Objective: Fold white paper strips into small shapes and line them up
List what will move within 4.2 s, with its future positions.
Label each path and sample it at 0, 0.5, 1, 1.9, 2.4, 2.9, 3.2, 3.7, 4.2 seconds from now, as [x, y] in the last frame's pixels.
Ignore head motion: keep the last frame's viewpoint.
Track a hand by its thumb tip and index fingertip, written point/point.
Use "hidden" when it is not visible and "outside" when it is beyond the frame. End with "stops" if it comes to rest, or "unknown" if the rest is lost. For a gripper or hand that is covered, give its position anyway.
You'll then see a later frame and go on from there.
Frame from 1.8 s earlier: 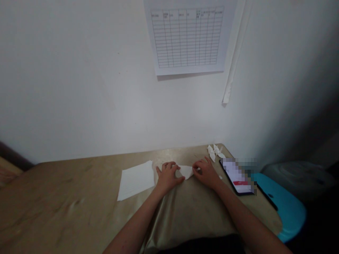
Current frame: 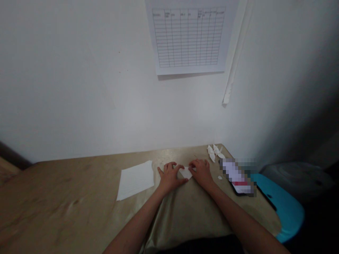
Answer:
right hand: [191, 167]/[190, 167] [193, 170]/[191, 170] [191, 170]/[190, 169] [191, 171]/[190, 170] [189, 177]/[190, 170] [193, 174]/[193, 166] [199, 171]/[194, 164] [205, 170]/[195, 163] [199, 165]/[196, 164]

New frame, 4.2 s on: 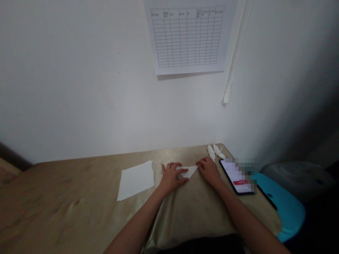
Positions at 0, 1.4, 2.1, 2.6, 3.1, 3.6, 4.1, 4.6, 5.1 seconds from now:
left hand: [188, 181]/[187, 171] [185, 177]/[186, 169] [185, 177]/[187, 169] [185, 178]/[187, 169] [185, 177]/[187, 169] [185, 178]/[186, 169] [185, 178]/[186, 169] [184, 178]/[181, 167] [182, 174]/[181, 161]
right hand: [199, 164]/[196, 164] [188, 182]/[192, 167] [195, 171]/[192, 166] [201, 167]/[193, 167] [199, 168]/[193, 167] [192, 176]/[193, 165] [189, 181]/[191, 166] [192, 174]/[189, 167] [192, 171]/[191, 172]

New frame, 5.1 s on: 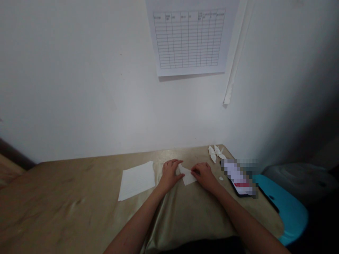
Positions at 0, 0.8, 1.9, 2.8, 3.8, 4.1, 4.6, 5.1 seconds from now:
left hand: [182, 175]/[182, 162] [181, 173]/[184, 168] [191, 176]/[185, 170] [184, 178]/[187, 165] [181, 179]/[187, 174] [185, 176]/[188, 170] [184, 176]/[187, 170] [184, 176]/[185, 167]

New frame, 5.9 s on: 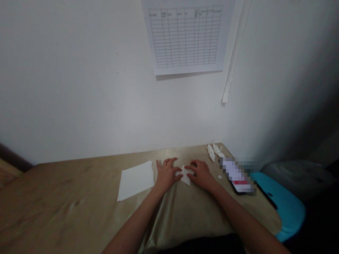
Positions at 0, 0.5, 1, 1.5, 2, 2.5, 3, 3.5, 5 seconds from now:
left hand: [182, 176]/[182, 171] [181, 179]/[177, 178] [181, 177]/[182, 171] [184, 177]/[184, 167] [184, 178]/[183, 167] [183, 178]/[184, 172] [190, 190]/[187, 177] [187, 186]/[186, 175] [187, 174]/[184, 164]
right hand: [189, 175]/[185, 167] [189, 175]/[185, 167] [189, 175]/[186, 167] [190, 175]/[186, 167] [193, 176]/[195, 174] [193, 175]/[193, 171] [198, 174]/[191, 171] [197, 175]/[190, 172] [192, 176]/[187, 173]

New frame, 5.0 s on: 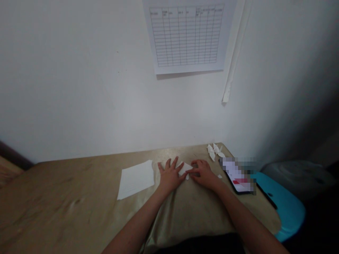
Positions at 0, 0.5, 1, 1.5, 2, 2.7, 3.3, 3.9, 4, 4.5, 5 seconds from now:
left hand: [187, 174]/[184, 164] [187, 176]/[184, 163] [187, 176]/[184, 163] [188, 176]/[184, 164] [188, 179]/[184, 163] [188, 181]/[186, 169] [182, 172]/[184, 168] [184, 177]/[185, 173] [184, 178]/[183, 177] stops
right hand: [192, 175]/[187, 172] [191, 173]/[188, 167] [192, 172]/[189, 165] [193, 171]/[193, 170] [195, 170]/[194, 168] [196, 171]/[192, 166] [195, 171]/[191, 166] [193, 170]/[191, 170] [193, 169]/[191, 169] [192, 168]/[191, 169] [191, 167]/[191, 170]

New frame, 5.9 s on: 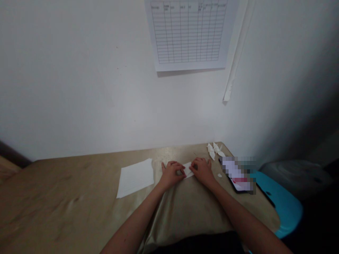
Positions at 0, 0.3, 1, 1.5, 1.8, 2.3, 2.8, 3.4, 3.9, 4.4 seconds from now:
left hand: [186, 176]/[185, 175] [186, 177]/[188, 172] [188, 179]/[190, 172] [188, 178]/[190, 172] [188, 178]/[190, 172] [189, 178]/[190, 171] [189, 178]/[190, 169] stops

